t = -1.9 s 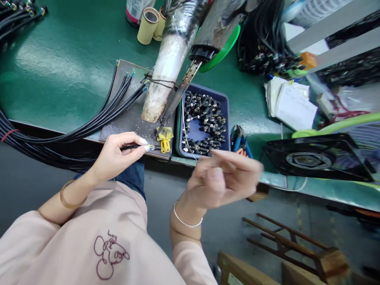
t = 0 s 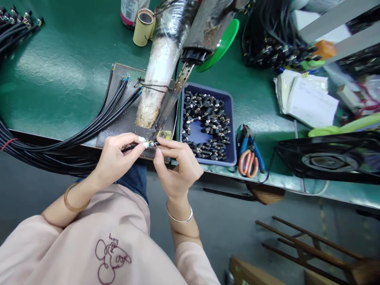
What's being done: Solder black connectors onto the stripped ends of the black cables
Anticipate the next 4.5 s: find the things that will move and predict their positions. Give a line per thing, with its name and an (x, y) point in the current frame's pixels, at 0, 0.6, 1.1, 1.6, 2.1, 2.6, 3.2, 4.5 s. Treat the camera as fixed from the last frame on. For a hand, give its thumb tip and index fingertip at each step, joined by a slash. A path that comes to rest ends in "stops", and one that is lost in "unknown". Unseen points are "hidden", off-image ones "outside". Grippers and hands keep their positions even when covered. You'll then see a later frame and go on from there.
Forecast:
black cable with connector: (131, 146) (130, 146) (131, 144) (130, 145) (130, 151) (132, 159) (136, 153) (137, 156)
left hand: (146, 145)/(144, 150) (148, 143)/(145, 149) (147, 141)/(146, 147) (145, 141)/(144, 148) (147, 152)/(145, 157) (142, 153)/(147, 157) (145, 146)/(150, 147) (147, 151)/(150, 152)
right hand: (157, 149)/(156, 156) (157, 148)/(156, 154) (156, 146)/(155, 149) (154, 151)/(154, 158) (154, 157)/(154, 162) (168, 154)/(171, 152) (156, 148)/(156, 150) (164, 153)/(165, 154)

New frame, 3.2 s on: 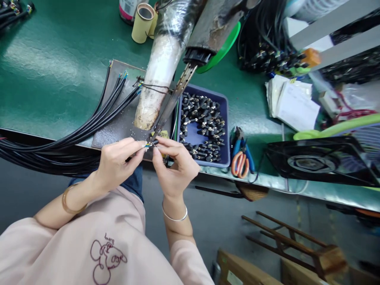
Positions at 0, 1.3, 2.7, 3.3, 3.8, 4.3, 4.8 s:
black cable with connector: (133, 154) (134, 157) (128, 165) (124, 163) (128, 157) (128, 157) (129, 148)
thin silver solder wire: (176, 123) (175, 126) (176, 133) (172, 136) (171, 135) (174, 133) (176, 126)
left hand: (143, 147)/(147, 149) (144, 152)/(147, 154) (138, 161)/(141, 167) (139, 168)/(140, 170) (144, 163)/(139, 166) (145, 158)/(141, 162) (145, 147)/(138, 152)
right hand: (154, 150)/(154, 152) (162, 155)/(163, 156) (144, 160)/(143, 163) (153, 163)/(150, 165) (153, 161)/(150, 164) (156, 159)/(153, 155) (155, 155)/(156, 156)

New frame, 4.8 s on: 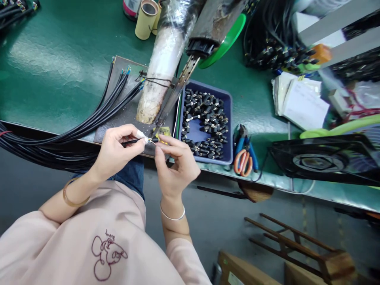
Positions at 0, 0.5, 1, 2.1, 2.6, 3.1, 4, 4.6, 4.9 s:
black cable with connector: (131, 142) (132, 138) (133, 139) (136, 162) hidden hidden hidden hidden hidden
black cable with stripped end: hidden hidden hidden hidden hidden hidden (121, 145) (133, 148) (134, 149)
small black connector: hidden hidden hidden hidden hidden hidden hidden (173, 151) (159, 150)
thin silver solder wire: (178, 120) (178, 117) (178, 118) (179, 122) (179, 127) (189, 107) (200, 86) (181, 117) (181, 118)
left hand: (147, 141)/(140, 146) (149, 139)/(143, 143) (148, 139)/(142, 144) (147, 166)/(145, 172) (105, 123)/(106, 123) (90, 125)/(87, 127) (138, 148)/(130, 145) (150, 153)/(146, 148) (150, 152)/(148, 150)
right hand: (157, 149)/(158, 151) (156, 147)/(158, 150) (157, 145)/(157, 149) (165, 152)/(167, 157) (195, 155)/(198, 157) unknown

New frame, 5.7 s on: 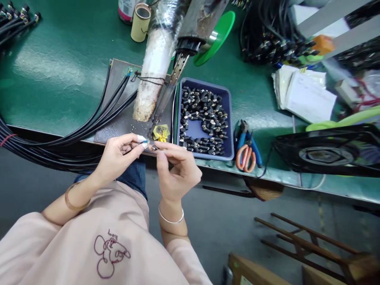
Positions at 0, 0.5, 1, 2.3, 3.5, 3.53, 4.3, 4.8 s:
small black connector: (153, 148) (152, 143) (151, 139) (150, 143) (150, 136) (150, 136) (151, 136) (151, 139)
left hand: (149, 147)/(146, 147) (147, 143)/(143, 148) (146, 136)/(142, 144) (145, 146)/(140, 152) (146, 138)/(141, 146) (146, 138)/(141, 146) (146, 139)/(141, 146) (146, 142)/(140, 150)
right hand: (158, 153)/(159, 154) (154, 148)/(156, 153) (154, 144)/(154, 149) (153, 146)/(153, 150) (151, 141)/(151, 147) (152, 141)/(152, 147) (153, 140)/(152, 146) (152, 145)/(152, 150)

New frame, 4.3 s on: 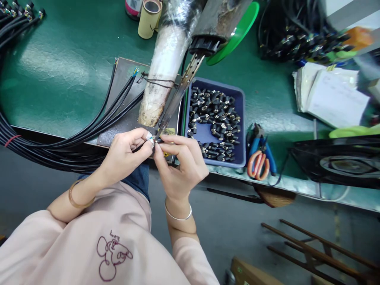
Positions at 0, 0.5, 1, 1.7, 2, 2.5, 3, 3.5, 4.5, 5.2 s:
black cable with stripped end: (138, 146) (137, 150) (134, 152) (133, 155) (131, 153) (133, 152) (135, 145) (136, 143) (134, 144) (131, 153)
small black connector: (157, 141) (156, 144) (159, 153) (156, 155) (154, 152) (155, 151) (155, 141) (156, 141) (156, 145) (156, 157)
thin silver solder wire: (183, 116) (182, 120) (180, 125) (179, 130) (175, 130) (181, 130) (180, 121) (181, 118) (180, 120) (179, 129)
left hand: (151, 143)/(145, 151) (150, 147)/(144, 155) (149, 154)/(148, 155) (149, 161)/(145, 163) (147, 156)/(143, 157) (148, 154)/(144, 155) (150, 143)/(146, 146) (150, 140)/(146, 146) (150, 143)/(143, 148) (155, 159)/(144, 164)
right hand: (158, 145)/(157, 152) (157, 150)/(157, 155) (163, 155)/(167, 161) (156, 165)/(155, 169) (151, 167)/(151, 171) (175, 159)/(180, 160) (157, 148)/(157, 153) (157, 148)/(158, 153) (154, 151)/(155, 158) (156, 162)/(155, 164)

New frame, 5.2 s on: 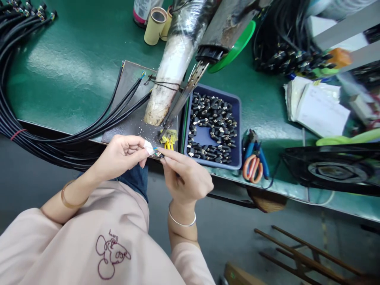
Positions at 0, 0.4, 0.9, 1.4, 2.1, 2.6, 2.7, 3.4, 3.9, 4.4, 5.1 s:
black cable with stripped end: (137, 150) (135, 153) (138, 159) (136, 155) (138, 158) (137, 157) (137, 156) (135, 155) (134, 151) (135, 149) (138, 141)
small black connector: (160, 154) (161, 153) (165, 162) (162, 155) (164, 159) (158, 156) (158, 155) (165, 155) (161, 154) (163, 149) (161, 141)
thin silver solder wire: (183, 128) (183, 129) (185, 131) (184, 132) (185, 131) (183, 129) (183, 129) (185, 127) (182, 127) (184, 128) (182, 121)
left hand: (160, 156)/(149, 160) (155, 156)/(151, 160) (153, 163)/(149, 168) (152, 156)/(146, 161) (153, 161)/(147, 166) (153, 159)/(149, 163) (152, 157)/(148, 161) (154, 159)/(151, 162) (153, 152)/(151, 160) (151, 150)/(150, 157) (151, 140)/(147, 145)
right hand: (160, 159)/(160, 161) (165, 162)/(161, 152) (168, 159)/(160, 154) (164, 162)/(157, 154) (167, 159)/(162, 151) (158, 158)/(153, 151) (159, 157)/(153, 152) (169, 155)/(168, 153) (161, 155)/(154, 152) (180, 155)/(184, 153) (162, 149)/(163, 155)

